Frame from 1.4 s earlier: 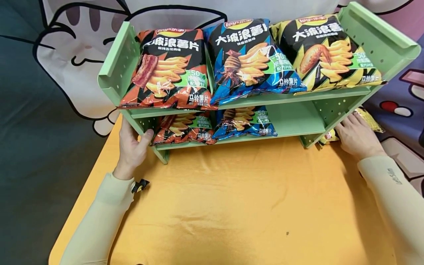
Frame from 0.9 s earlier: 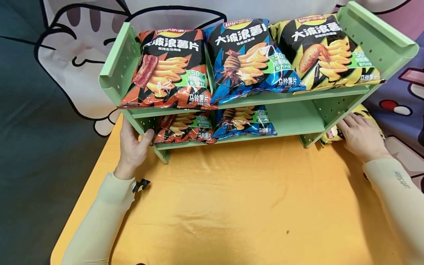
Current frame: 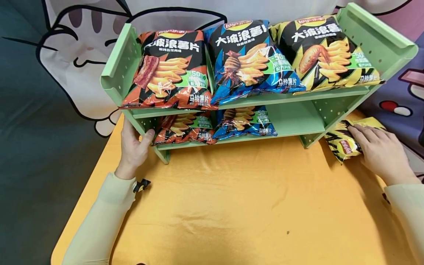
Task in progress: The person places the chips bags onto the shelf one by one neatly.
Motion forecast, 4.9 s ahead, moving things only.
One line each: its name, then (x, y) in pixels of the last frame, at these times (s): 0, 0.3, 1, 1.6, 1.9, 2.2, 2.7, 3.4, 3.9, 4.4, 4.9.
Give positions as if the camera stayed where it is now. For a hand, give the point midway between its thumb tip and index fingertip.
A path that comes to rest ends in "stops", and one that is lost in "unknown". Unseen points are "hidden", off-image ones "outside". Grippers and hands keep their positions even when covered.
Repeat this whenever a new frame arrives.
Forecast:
yellow and black chips bag: (356, 138) (357, 146) (351, 171) (332, 184) (318, 183) (300, 185) (280, 188) (275, 174) stops
right hand: (359, 140) (363, 147) (365, 171) (343, 173) (329, 173) unknown

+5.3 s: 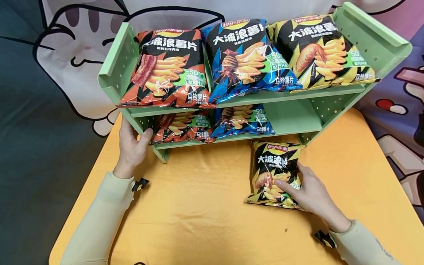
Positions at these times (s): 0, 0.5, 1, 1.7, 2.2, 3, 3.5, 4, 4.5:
yellow and black chips bag: (276, 174) (281, 177) (288, 179) (304, 181) (315, 175) (330, 173) (324, 156) (318, 136) (308, 121)
right hand: (290, 170) (295, 171) (304, 173) (322, 175) (334, 169) (351, 165) (345, 149) (337, 125) (325, 107)

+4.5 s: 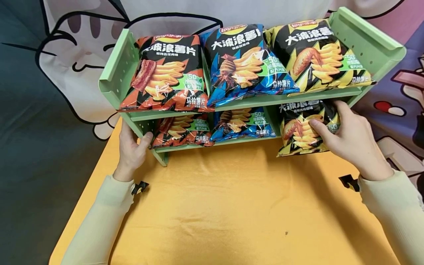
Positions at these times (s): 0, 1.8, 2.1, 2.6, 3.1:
yellow and black chips bag: (307, 124) (290, 112) stops
right hand: (322, 109) (298, 101) (299, 101) (304, 105) unknown

